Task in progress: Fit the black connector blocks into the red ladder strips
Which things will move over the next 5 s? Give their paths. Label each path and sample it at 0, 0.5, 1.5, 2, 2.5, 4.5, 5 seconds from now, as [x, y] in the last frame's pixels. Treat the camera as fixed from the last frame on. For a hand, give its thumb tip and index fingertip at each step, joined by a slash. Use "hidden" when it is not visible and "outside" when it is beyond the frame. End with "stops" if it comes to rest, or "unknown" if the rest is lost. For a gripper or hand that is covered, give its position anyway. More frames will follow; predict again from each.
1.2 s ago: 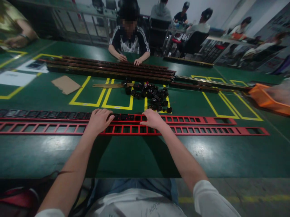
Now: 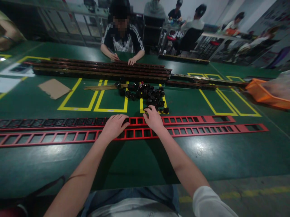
black connector block: [147, 111] [150, 113] [146, 116] [133, 119] stops
right hand: [144, 114]/[144, 111] [149, 114]/[147, 111] [141, 118]/[142, 113] [135, 121]/[128, 116] [135, 122]/[131, 117] unknown

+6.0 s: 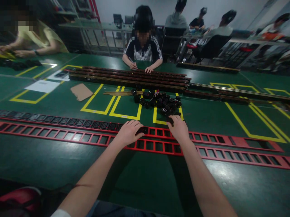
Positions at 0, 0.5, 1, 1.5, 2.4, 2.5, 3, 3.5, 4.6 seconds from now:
black connector block: [171, 120] [155, 127] [152, 128] [153, 130] [151, 130] [152, 130] [152, 130] [155, 133] [155, 133]
black connector block: [182, 118] [182, 118] [182, 118] [182, 118] [182, 118] [182, 118] [182, 118] hidden [162, 130]
right hand: [168, 122]/[167, 117] [154, 132]/[153, 124] [152, 133]/[149, 125] [152, 134]/[150, 129] [149, 135]/[149, 128] [150, 134]/[149, 128] [151, 133]/[150, 129] [165, 126]/[164, 120] [154, 132]/[155, 123]

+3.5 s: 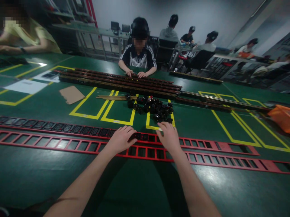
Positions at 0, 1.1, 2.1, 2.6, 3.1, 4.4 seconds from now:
left hand: [136, 138]/[136, 133] [136, 140]/[135, 135] [135, 139]/[136, 134] [135, 139]/[135, 134] [136, 139]/[135, 134] [144, 143]/[148, 139]
right hand: [158, 131]/[157, 125] [147, 138]/[148, 129] [149, 141]/[148, 134] [147, 143]/[148, 136] [145, 143]/[147, 136] [156, 132]/[155, 129]

